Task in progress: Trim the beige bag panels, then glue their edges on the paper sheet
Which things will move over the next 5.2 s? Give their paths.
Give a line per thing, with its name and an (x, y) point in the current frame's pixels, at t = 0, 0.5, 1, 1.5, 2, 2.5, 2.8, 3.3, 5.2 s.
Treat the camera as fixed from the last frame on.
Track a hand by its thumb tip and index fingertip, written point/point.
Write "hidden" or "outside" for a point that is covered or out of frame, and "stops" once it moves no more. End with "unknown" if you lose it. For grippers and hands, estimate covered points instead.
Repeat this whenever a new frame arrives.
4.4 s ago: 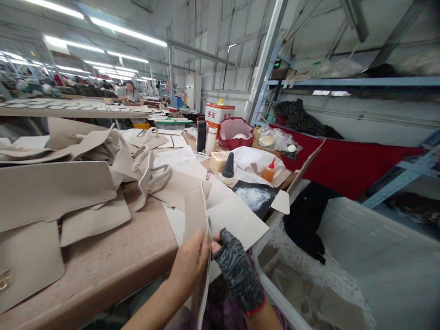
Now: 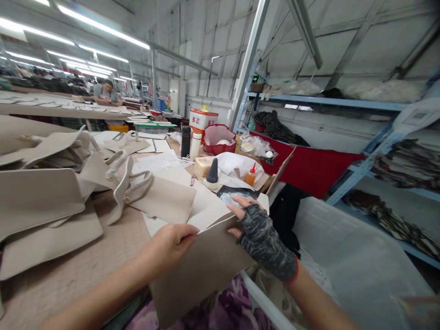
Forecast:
long beige bag panel: (203, 268) (207, 270) (210, 277) (214, 286) hidden hidden hidden hidden hidden
beige bag panel with handle: (167, 200) (167, 200) (167, 200) (167, 200) (167, 200) (167, 200) (163, 202) (174, 241) hidden
beige bag panel with handle: (120, 192) (120, 192) (120, 192) (120, 192) (120, 192) (120, 192) (120, 192) (120, 192) (134, 195)
left hand: (194, 238)/(199, 243) (195, 244)/(199, 251) (216, 239)/(218, 248) (221, 242)/(222, 252) (194, 242)/(199, 243) (173, 223)/(176, 220) (161, 219)/(163, 215) (162, 226)/(162, 223) (138, 208)/(143, 199)
right hand: (235, 224)/(230, 207) (242, 218)/(239, 215) (235, 229)/(230, 224) (236, 233)/(230, 237) unknown

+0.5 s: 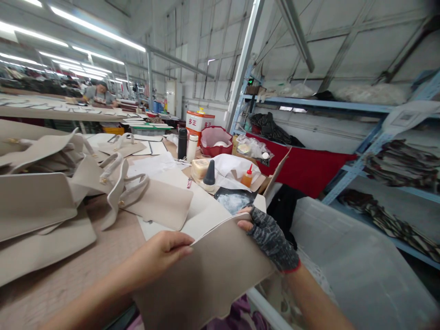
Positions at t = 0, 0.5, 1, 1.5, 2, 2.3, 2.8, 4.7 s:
long beige bag panel: (204, 275) (208, 282) (211, 291) hidden hidden hidden hidden hidden
beige bag panel with handle: (162, 203) (162, 203) (162, 203) (162, 203) (162, 203) (159, 206) (170, 246) hidden
beige bag panel with handle: (115, 195) (115, 195) (115, 195) (115, 195) (115, 195) (115, 195) (115, 195) (129, 199)
left hand: (192, 248)/(197, 255) (213, 243)/(215, 251) (219, 245)/(219, 255) (192, 246)/(197, 246) (170, 226)/(173, 224) (158, 223)/(160, 218) (158, 230)/(159, 227) (133, 212)/(139, 203)
right hand: (239, 220)/(237, 217) (232, 232)/(227, 226) (233, 236)/(228, 240) unknown

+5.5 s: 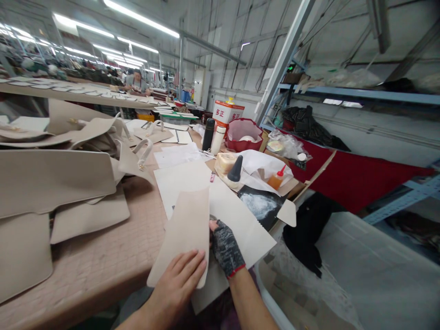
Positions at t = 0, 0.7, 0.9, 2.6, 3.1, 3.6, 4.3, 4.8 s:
beige bag panel with handle: (184, 234) (184, 235) (191, 242) (204, 259) hidden hidden hidden hidden
beige bag panel with handle and gold fitting: (132, 163) (132, 163) (132, 163) (132, 163) (132, 163) (138, 161) (194, 219) (250, 221)
left hand: (189, 280)/(207, 265) (197, 289)/(208, 265) (181, 249)/(179, 228) (197, 237)/(203, 230) (162, 180)/(161, 184) (147, 166)/(150, 169) (184, 218)/(185, 224) (209, 254)/(200, 274)

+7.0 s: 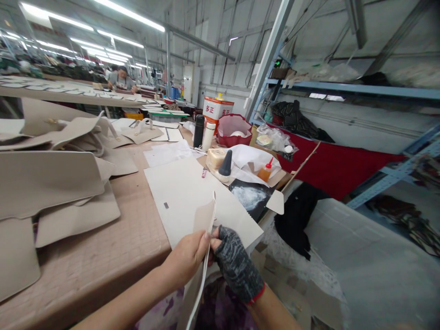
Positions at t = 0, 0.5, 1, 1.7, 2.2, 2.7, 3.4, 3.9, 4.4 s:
beige bag panel with handle and gold fitting: (201, 252) (201, 253) (216, 266) (200, 262) (205, 241) (208, 231) (222, 261) (217, 253) (208, 266)
left hand: (211, 234)/(209, 255) (198, 226)/(192, 242) (213, 242)/(211, 256) (201, 222)/(195, 237) (202, 215)/(198, 229) (206, 210)/(206, 211) (194, 235)/(201, 236) (197, 241)/(203, 249) (216, 236)/(210, 248)
right hand: (206, 235)/(211, 247) (219, 237)/(220, 243) (215, 226)/(211, 218) (216, 240)/(216, 213) (227, 233)/(223, 227) (238, 235)/(227, 222) (257, 220)/(249, 215) unknown

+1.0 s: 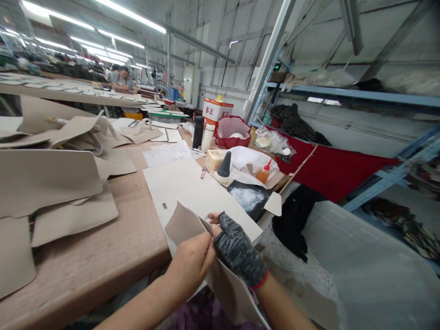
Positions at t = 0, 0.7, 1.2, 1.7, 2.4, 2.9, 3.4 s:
beige bag panel with handle and gold fitting: (214, 266) (199, 262) (205, 241) (208, 232) (222, 261) (216, 253) (207, 267)
left hand: (212, 243)/(209, 257) (200, 223)/(194, 238) (201, 216)/(197, 229) (205, 211)/(205, 212) (193, 235)/(200, 236) (196, 241)/(201, 250) (214, 237)/(209, 249)
right hand: (214, 226)/(210, 219) (215, 240)/(215, 214) (226, 234)/(221, 228) (237, 236)/(226, 223) (255, 221)/(248, 217) unknown

